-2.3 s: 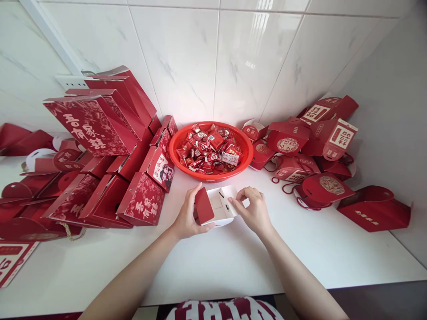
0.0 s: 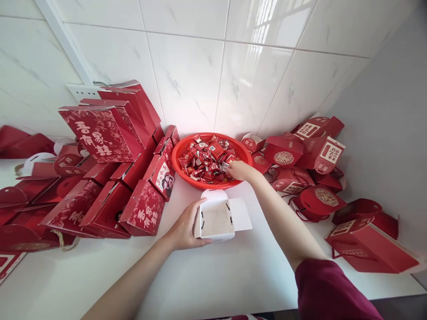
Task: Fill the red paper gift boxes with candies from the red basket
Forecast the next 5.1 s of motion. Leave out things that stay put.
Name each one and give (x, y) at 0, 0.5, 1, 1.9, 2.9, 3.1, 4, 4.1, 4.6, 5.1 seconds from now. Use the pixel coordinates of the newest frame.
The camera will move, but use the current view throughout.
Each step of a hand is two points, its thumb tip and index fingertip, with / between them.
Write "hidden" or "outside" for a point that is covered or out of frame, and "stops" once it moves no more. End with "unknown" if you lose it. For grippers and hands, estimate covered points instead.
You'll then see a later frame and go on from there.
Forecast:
red square candy packet: hidden hidden hidden (220, 172) (216, 223) stops
red double-happiness gift box: hidden hidden hidden hidden hidden hidden (286, 160) (281, 141) (259, 129) (259, 129)
right hand: (226, 169)/(228, 174) (213, 185)/(211, 176) unknown

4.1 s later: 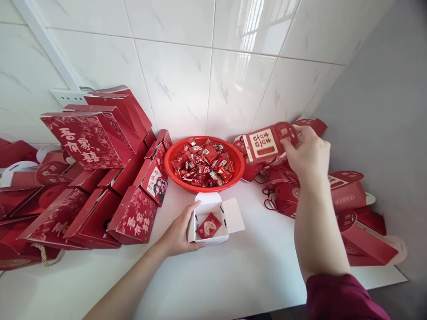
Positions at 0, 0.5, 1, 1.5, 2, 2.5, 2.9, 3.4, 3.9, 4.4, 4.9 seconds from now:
red double-happiness gift box: (269, 143) (248, 132) stops
red candy packet with round emblem: hidden hidden hidden hidden (208, 175) (214, 190) (208, 227) stops
right hand: (284, 140)/(290, 128) (231, 150)/(228, 143) (201, 178)/(191, 175) (196, 181)/(192, 179) (207, 181)/(204, 176) (215, 197)/(213, 193) (208, 174)/(201, 179) (197, 177)/(193, 173) (203, 183)/(192, 175) (200, 180)/(190, 173) (198, 180)/(192, 179)

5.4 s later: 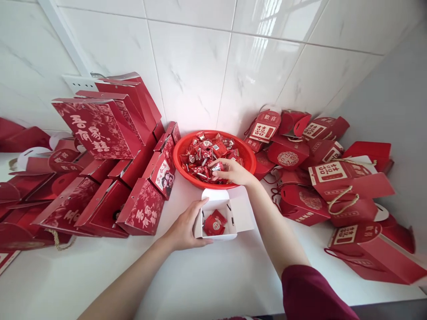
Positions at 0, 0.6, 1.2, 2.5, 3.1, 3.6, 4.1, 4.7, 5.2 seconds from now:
red gift box with red cord: (218, 218) (218, 218) (222, 227) (221, 231) (224, 237) (177, 259) (22, 310) (4, 280) (6, 278)
small red and silver candy: (217, 167) (223, 170) (227, 234) hidden hidden hidden hidden hidden hidden
left hand: (212, 242)/(208, 199) (212, 242)/(208, 199) (178, 216)/(187, 192) (211, 234)/(208, 199) (229, 258)/(228, 221) (174, 278)/(183, 245) (24, 302)/outside (21, 264)/outside (21, 255)/outside
right hand: (213, 173)/(209, 167) (219, 177)/(221, 171) (255, 210)/(250, 198) (229, 230)/(226, 206) (231, 235)/(222, 222) (245, 223)/(240, 214) stops

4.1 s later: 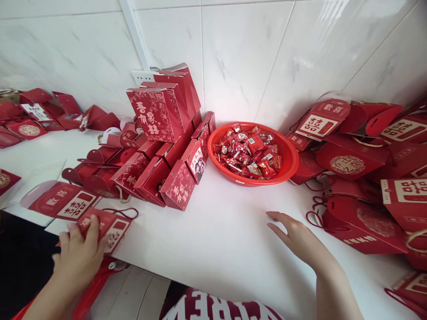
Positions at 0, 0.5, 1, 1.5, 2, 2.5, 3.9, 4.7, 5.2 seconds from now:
red gift box with red cord: (103, 229) (95, 208) (97, 207) (105, 206) stops
red gift box with gold cord: (408, 203) (408, 203) (408, 203) (408, 203) (408, 203) (407, 235) (241, 245) (247, 209) (245, 208)
left hand: (104, 225)/(90, 213) (102, 201)/(90, 190) (103, 195)/(89, 184) (239, 227)/(251, 224) (241, 216)/(251, 204) (236, 214)/(245, 207) (239, 293)/(257, 269) (239, 205)/(232, 209) (237, 208)/(226, 219)
right hand: (271, 223)/(267, 216) (272, 223)/(268, 215) (271, 223)/(266, 213) (268, 221)/(262, 213) outside outside unknown

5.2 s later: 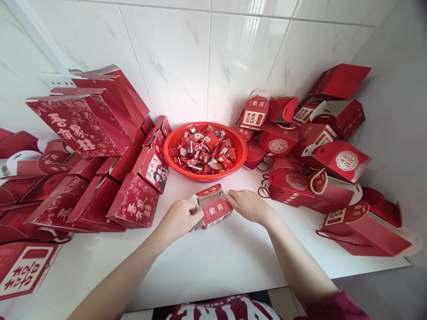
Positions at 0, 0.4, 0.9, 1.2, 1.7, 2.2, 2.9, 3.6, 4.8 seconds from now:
red gift box with gold cord: (212, 207) (210, 208) (212, 212) (209, 207) (214, 210) (223, 231) (211, 205) (209, 206) (204, 200)
left hand: (201, 210)/(192, 225) (199, 207)/(192, 211) (209, 228)/(200, 213) (205, 222)/(204, 218) (208, 226)/(195, 230) (223, 252)/(212, 233) (211, 224)/(205, 191) (209, 226)/(205, 194) (206, 214)/(199, 190)
right hand: (225, 195)/(233, 205) (222, 200)/(234, 213) (224, 231)/(221, 214) (221, 220)/(224, 222) (224, 204)/(217, 203) (215, 209)/(215, 206) (216, 173)/(214, 177) (204, 177)/(190, 161) (199, 177)/(192, 176)

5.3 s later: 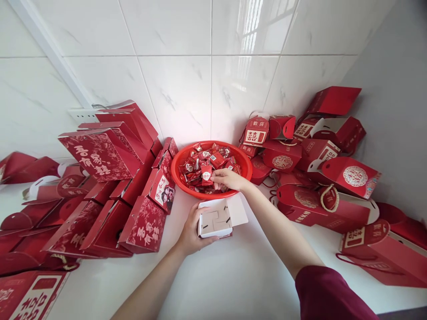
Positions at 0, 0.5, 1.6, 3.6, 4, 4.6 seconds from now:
right hand: (210, 179)/(213, 185) (207, 179)/(206, 171) (224, 202)/(219, 204) unknown

